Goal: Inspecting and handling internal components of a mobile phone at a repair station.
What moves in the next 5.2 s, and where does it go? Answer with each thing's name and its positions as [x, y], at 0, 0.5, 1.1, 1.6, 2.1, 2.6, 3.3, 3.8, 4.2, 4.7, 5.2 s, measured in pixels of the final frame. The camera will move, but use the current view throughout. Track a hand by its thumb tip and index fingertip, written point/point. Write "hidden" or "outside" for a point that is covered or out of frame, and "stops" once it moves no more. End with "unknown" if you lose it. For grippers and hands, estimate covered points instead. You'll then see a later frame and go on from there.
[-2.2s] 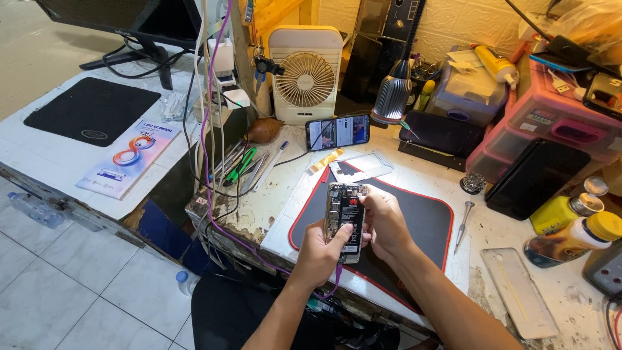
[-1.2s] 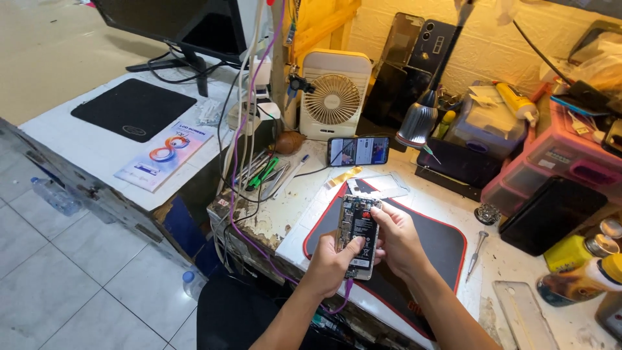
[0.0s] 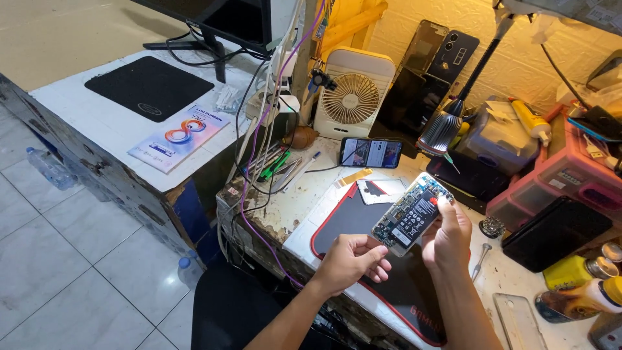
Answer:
gold Huawei phone with open back: [412, 215] [410, 215] [429, 210] [417, 213] [416, 213] [418, 211] [417, 212] stops
left hand: [387, 250]/[389, 258] [387, 249]/[386, 263] [390, 254]/[392, 259] [386, 247]/[392, 251] [386, 246]/[398, 249] [388, 248]/[399, 249] [387, 249]/[397, 253] [387, 251]/[395, 255] [388, 254]/[391, 258] [385, 254]/[387, 259] [389, 253]/[386, 261]
right hand: [441, 198]/[436, 198] [439, 199]/[434, 200] [458, 197]/[453, 195] [445, 198]/[440, 200] [445, 200]/[439, 196] [447, 197]/[440, 192] [446, 196]/[438, 187] stops

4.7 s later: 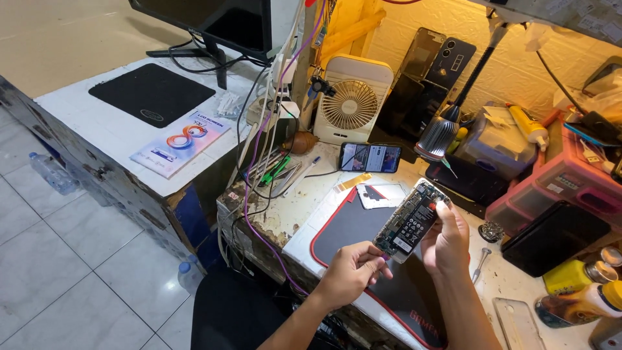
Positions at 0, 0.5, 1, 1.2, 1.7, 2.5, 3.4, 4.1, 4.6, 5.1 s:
gold Huawei phone with open back: [411, 220] [412, 220] [414, 224] [418, 231] [443, 267] [448, 278] stops
left hand: [383, 260]/[386, 265] [387, 259]/[385, 267] [385, 261]/[387, 266] [383, 260]/[387, 267] [396, 276]/[395, 284] [401, 283]/[396, 285] [397, 285]/[399, 271] [400, 285]/[407, 274] [403, 284]/[405, 276] [399, 284]/[400, 276]
right hand: [439, 204]/[432, 198] [440, 205]/[434, 197] [441, 206]/[431, 205] [444, 213]/[434, 211] [477, 239]/[470, 251] [482, 257]/[477, 263] [481, 264]/[474, 266] [488, 253]/[477, 266] [492, 262]/[478, 266] [481, 261]/[474, 265]

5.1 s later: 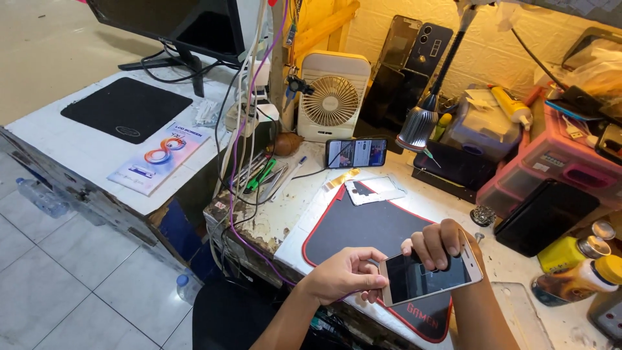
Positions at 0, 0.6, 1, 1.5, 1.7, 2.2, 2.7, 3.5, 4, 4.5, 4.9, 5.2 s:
right hand: [462, 250]/[456, 255] [475, 248]/[461, 256] [469, 249]/[459, 254] [470, 253]/[462, 255] [472, 253]/[462, 255] [471, 256]/[461, 258] [468, 260]/[458, 261] [466, 258]/[454, 259] [469, 265]/[455, 260] stops

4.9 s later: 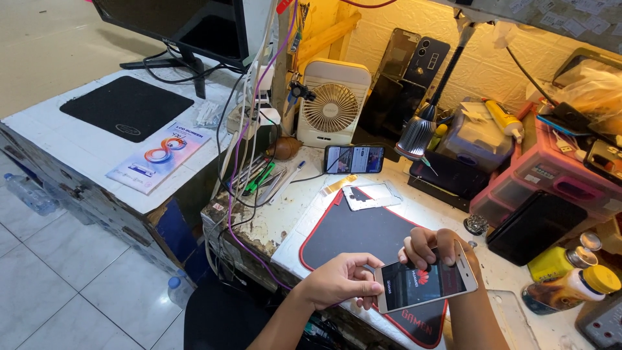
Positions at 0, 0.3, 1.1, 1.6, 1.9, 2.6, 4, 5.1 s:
purple charging cable: [230, 203] [231, 203] [231, 204] [242, 198] [235, 202] [228, 205] [249, 195] [241, 200]
left hand: [382, 288]/[384, 277] [382, 288]/[387, 280] [384, 287]/[388, 279] [389, 288]/[393, 281] [387, 289]/[392, 281] [383, 290]/[387, 282] [396, 288]/[401, 280] [391, 290]/[394, 283]

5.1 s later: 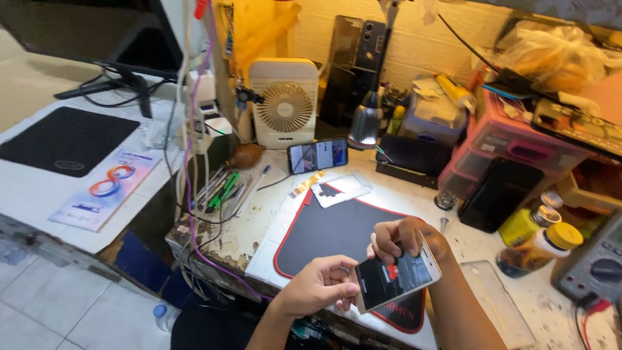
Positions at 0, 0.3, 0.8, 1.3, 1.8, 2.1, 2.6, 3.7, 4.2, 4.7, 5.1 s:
purple charging cable: [191, 222] [187, 226] [183, 228] [180, 230] [179, 230] [180, 229] [181, 225] [180, 234] stops
left hand: [358, 285]/[363, 277] [356, 287]/[361, 279] [354, 288]/[357, 281] [352, 290]/[356, 284] [347, 290]/[357, 279] [348, 290]/[357, 275] [352, 291]/[356, 281] [351, 291]/[356, 280] stops

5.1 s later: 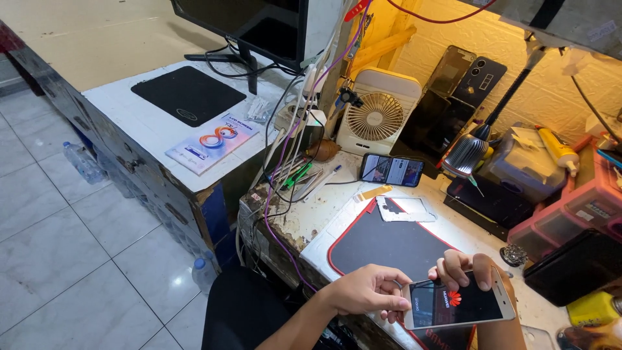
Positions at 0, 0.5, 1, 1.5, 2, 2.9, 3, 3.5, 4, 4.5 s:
gold Huawei phone with open back: [458, 301] [457, 303] [456, 299] [452, 287] [449, 270] [423, 234] stops
left hand: [408, 303]/[415, 295] [408, 303]/[411, 297] [407, 302]/[408, 297] [407, 293]/[411, 286] [410, 286]/[409, 275] [402, 261]/[399, 257] stops
right hand: [495, 286]/[486, 288] [500, 294]/[487, 289] [493, 284]/[483, 285] [476, 251]/[470, 261] [464, 244]/[453, 230] [451, 223]/[438, 219] [437, 224]/[430, 225] stops

